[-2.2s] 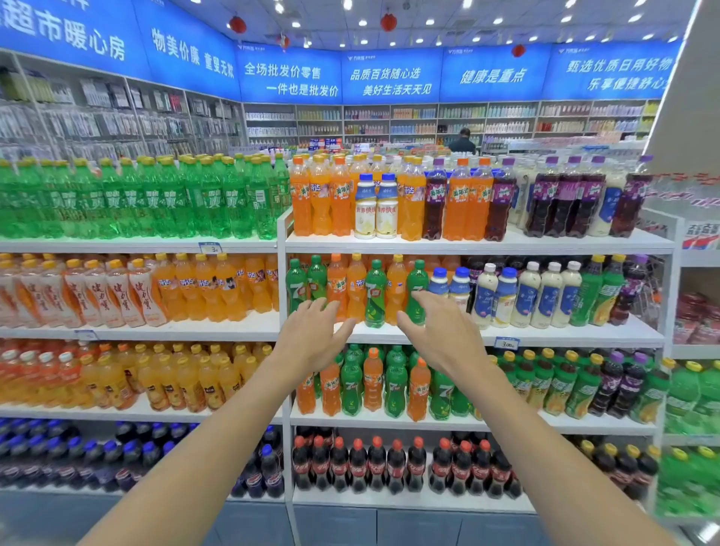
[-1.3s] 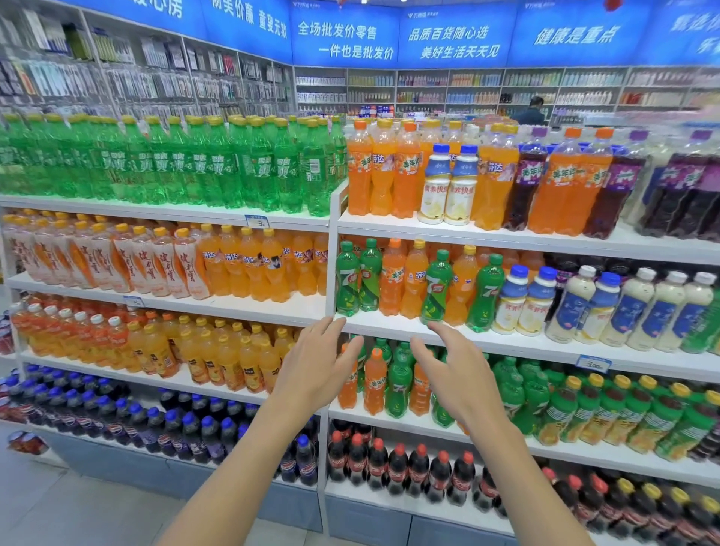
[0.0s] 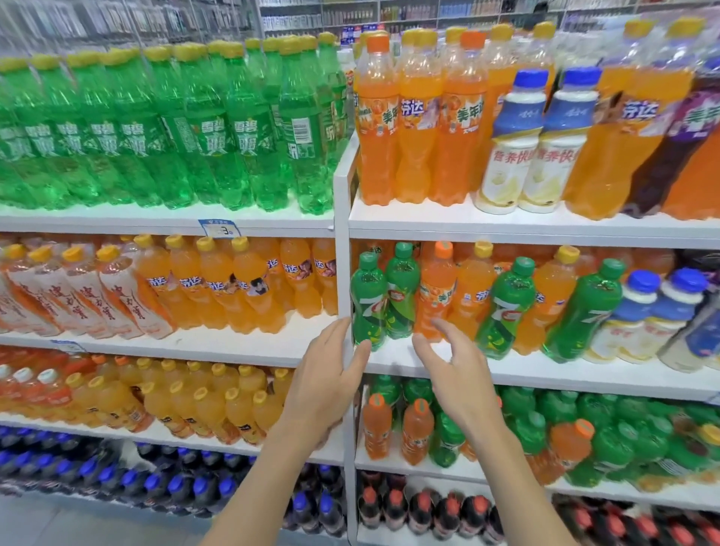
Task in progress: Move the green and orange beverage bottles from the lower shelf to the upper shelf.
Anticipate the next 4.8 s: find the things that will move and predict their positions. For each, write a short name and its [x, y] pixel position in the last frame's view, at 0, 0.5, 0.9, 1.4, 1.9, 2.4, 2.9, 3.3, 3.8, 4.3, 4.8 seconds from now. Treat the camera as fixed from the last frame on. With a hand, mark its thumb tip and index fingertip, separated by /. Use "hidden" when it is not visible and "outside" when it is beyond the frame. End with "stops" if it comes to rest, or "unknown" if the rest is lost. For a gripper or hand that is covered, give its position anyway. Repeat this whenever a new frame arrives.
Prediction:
green 7Up bottle: [368, 301] [370, 282] [380, 288] [378, 299] [374, 336] [365, 366] [343, 396] [333, 413] [334, 425] [342, 407] [364, 412]
orange Mirinda bottle: [416, 431] [416, 431] [416, 431] [416, 431] [416, 431] [416, 431] [416, 431] [414, 427] [412, 427] [418, 415] [449, 443]
left hand: [366, 338]/[348, 309] [383, 281]/[352, 247] [394, 300]/[363, 265] [393, 311]/[369, 289] [392, 331]/[375, 308] [384, 363]/[371, 342] [362, 398]/[348, 373] [353, 413]/[339, 387] [353, 424]/[339, 395] [362, 407]/[351, 379] [382, 408]/[365, 380]
right hand: [418, 331]/[430, 310] [418, 306]/[433, 291] [428, 310]/[444, 296] [424, 319]/[440, 301] [431, 327]/[445, 311] [442, 368]/[456, 354] [407, 413]/[431, 394] [403, 438]/[409, 415] [394, 432]/[416, 415] [401, 408]/[416, 396] [429, 410]/[442, 405]

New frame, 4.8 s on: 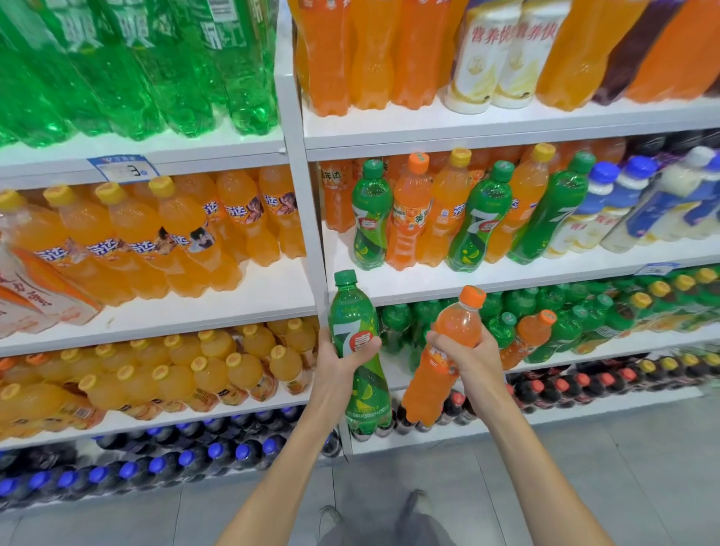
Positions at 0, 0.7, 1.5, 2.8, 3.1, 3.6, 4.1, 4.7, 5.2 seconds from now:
green 7Up bottle: [358, 350] [408, 358] [400, 348] [396, 354] stops
orange Mirinda bottle: [443, 358] [513, 371] [485, 362] [508, 403] [511, 409] [446, 343] [374, 251] [333, 218] [331, 222]
left hand: [383, 343]/[353, 319] [433, 363]/[395, 342] [419, 362]/[395, 339] [427, 414]/[409, 392] [429, 432]/[410, 408] [390, 366]/[375, 340] [350, 311]/[341, 286] [328, 295]/[324, 270] [330, 300]/[319, 274]
right hand: [427, 333]/[438, 326] [481, 359]/[484, 339] [457, 357]/[467, 339] [468, 398]/[476, 370] [469, 405]/[477, 374] [414, 339]/[425, 317] [348, 248]/[367, 225] [306, 211]/[334, 194] [305, 225]/[334, 198]

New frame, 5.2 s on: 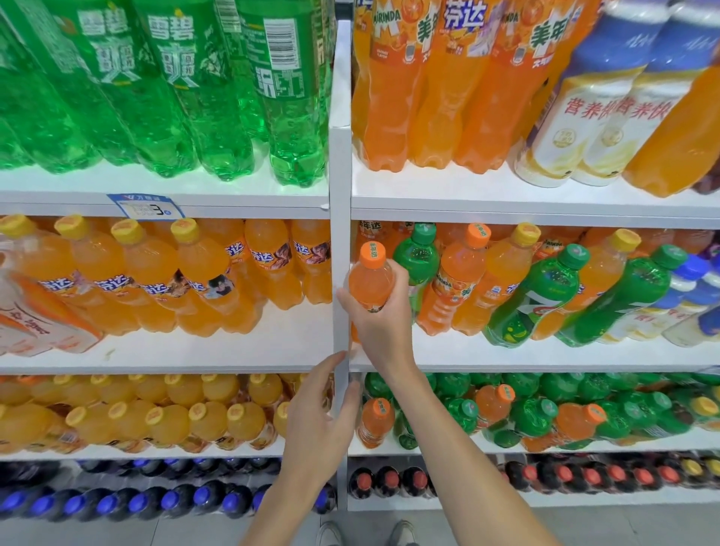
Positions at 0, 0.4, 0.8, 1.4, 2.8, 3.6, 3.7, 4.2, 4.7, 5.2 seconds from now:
green 7Up bottle: [415, 265] [415, 265] [415, 265] [415, 265] [409, 278] [413, 282] [413, 281] [410, 312] [407, 312] [443, 333]
left hand: [355, 380]/[348, 350] [357, 385]/[349, 352] [357, 389]/[347, 358] [353, 393]/[346, 361] [364, 380]/[358, 345] [375, 335]/[368, 307] [376, 332]/[367, 305] [375, 332]/[368, 307] [368, 347]/[359, 323] [362, 378]/[354, 347]
right hand: [338, 290]/[374, 260] [355, 316]/[382, 309] [349, 313]/[383, 287] [353, 311]/[386, 290] [397, 280]/[429, 251] [398, 294]/[426, 245] [399, 292]/[426, 241] [395, 320]/[423, 266] [380, 332]/[407, 303] [415, 354]/[436, 323]

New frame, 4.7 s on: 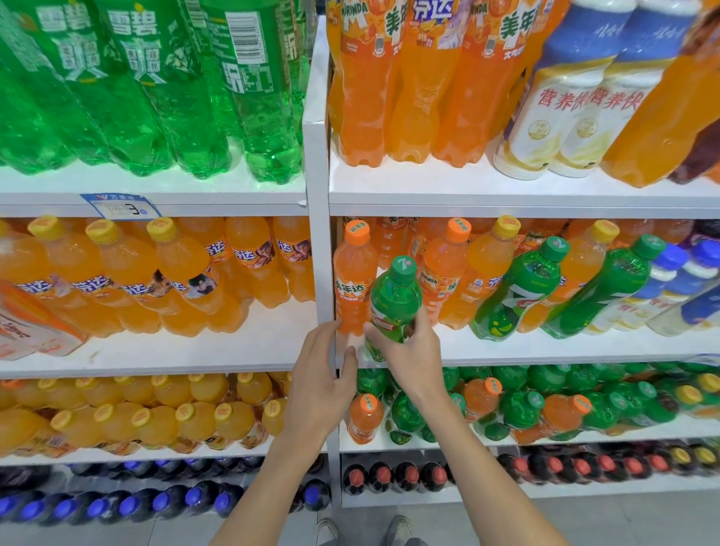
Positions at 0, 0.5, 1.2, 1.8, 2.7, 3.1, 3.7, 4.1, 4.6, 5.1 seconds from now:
green 7Up bottle: [391, 307] [427, 329] [498, 426] [460, 477] [429, 483] [391, 458] [366, 421] [370, 416] [371, 415] [371, 426]
orange Mirinda bottle: [363, 418] [363, 418] [363, 418] [365, 421] [347, 436] [319, 461] [289, 469] [286, 475] [300, 479] [319, 454]
left hand: [351, 343]/[342, 319] [346, 373]/[338, 343] [384, 468]/[361, 430] [375, 452]/[359, 424] [373, 455]/[359, 443] [343, 487]/[327, 468] [311, 498]/[295, 470] [307, 506]/[293, 479] [320, 508]/[306, 476] [345, 482]/[316, 438]
right hand: [363, 328]/[390, 298] [398, 348]/[419, 318] [472, 457]/[485, 423] [429, 505]/[445, 475] [400, 506]/[418, 477] [367, 482]/[387, 456] [345, 435]/[368, 418] [347, 426]/[371, 423] [346, 428]/[368, 432] [362, 449]/[382, 439]

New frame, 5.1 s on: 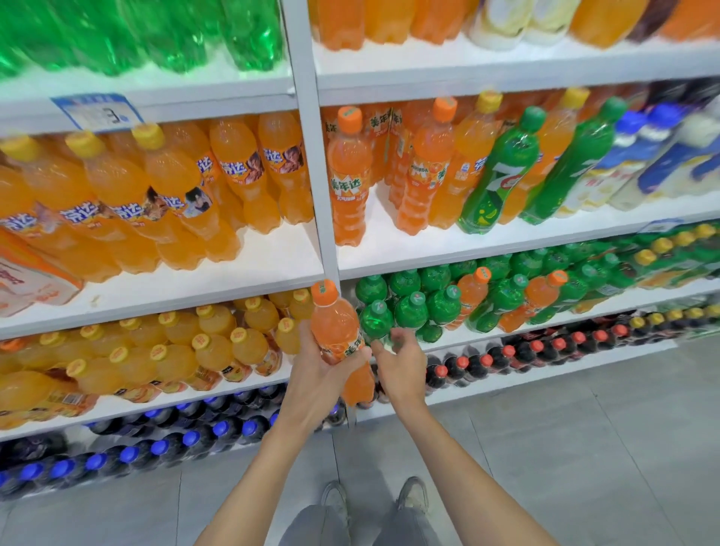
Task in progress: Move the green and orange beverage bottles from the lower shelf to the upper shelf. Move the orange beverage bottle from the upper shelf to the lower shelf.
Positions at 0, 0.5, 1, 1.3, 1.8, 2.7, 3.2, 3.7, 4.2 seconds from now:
orange Mirinda bottle: [341, 342] [385, 265] [410, 197] [402, 190] [400, 180] [388, 171] stops
left hand: [371, 352]/[338, 322] [420, 268]/[393, 243] [442, 195]/[401, 174] [434, 190]/[391, 171] [430, 189]/[379, 175] [409, 198]/[372, 195] [403, 206]/[375, 204] [405, 210]/[372, 199] [406, 220]/[379, 209]
right hand: [376, 340]/[392, 332] [428, 313]/[436, 298] [471, 272]/[472, 255] [467, 263]/[469, 243] [458, 266]/[459, 249] [461, 266]/[462, 252] [484, 230]/[495, 217] [476, 189]/[505, 181] [478, 196]/[497, 179]

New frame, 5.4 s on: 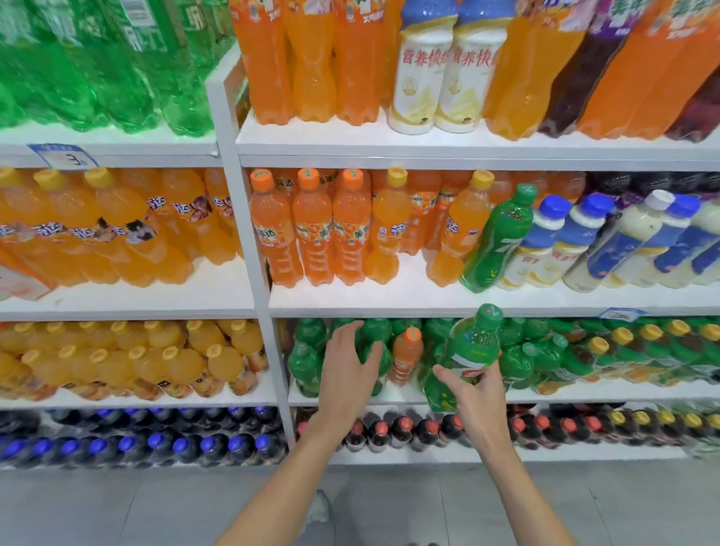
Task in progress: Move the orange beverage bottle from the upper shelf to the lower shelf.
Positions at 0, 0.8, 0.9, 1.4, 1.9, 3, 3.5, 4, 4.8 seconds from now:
green 7Up bottle: [464, 357] [507, 409] [506, 410] [493, 407] [481, 412] [413, 378] [409, 369] [409, 362] [448, 374]
orange Mirinda bottle: [405, 355] [413, 345] [416, 347] [416, 352] [419, 367] [353, 395] [352, 398] [359, 405] [380, 410]
left hand: [378, 341]/[359, 317] [426, 361]/[411, 341] [428, 366]/[413, 343] [425, 372]/[412, 342] [437, 378]/[418, 358] [372, 396]/[354, 363] [368, 399]/[354, 371] [375, 408]/[362, 378] [402, 409]/[381, 381]
right hand: [434, 369]/[457, 341] [479, 424]/[491, 399] [479, 424]/[490, 400] [467, 426]/[481, 398] [453, 425]/[469, 403] [392, 394]/[408, 386] [392, 381]/[414, 373] [392, 375]/[409, 376] [433, 404]/[446, 382]

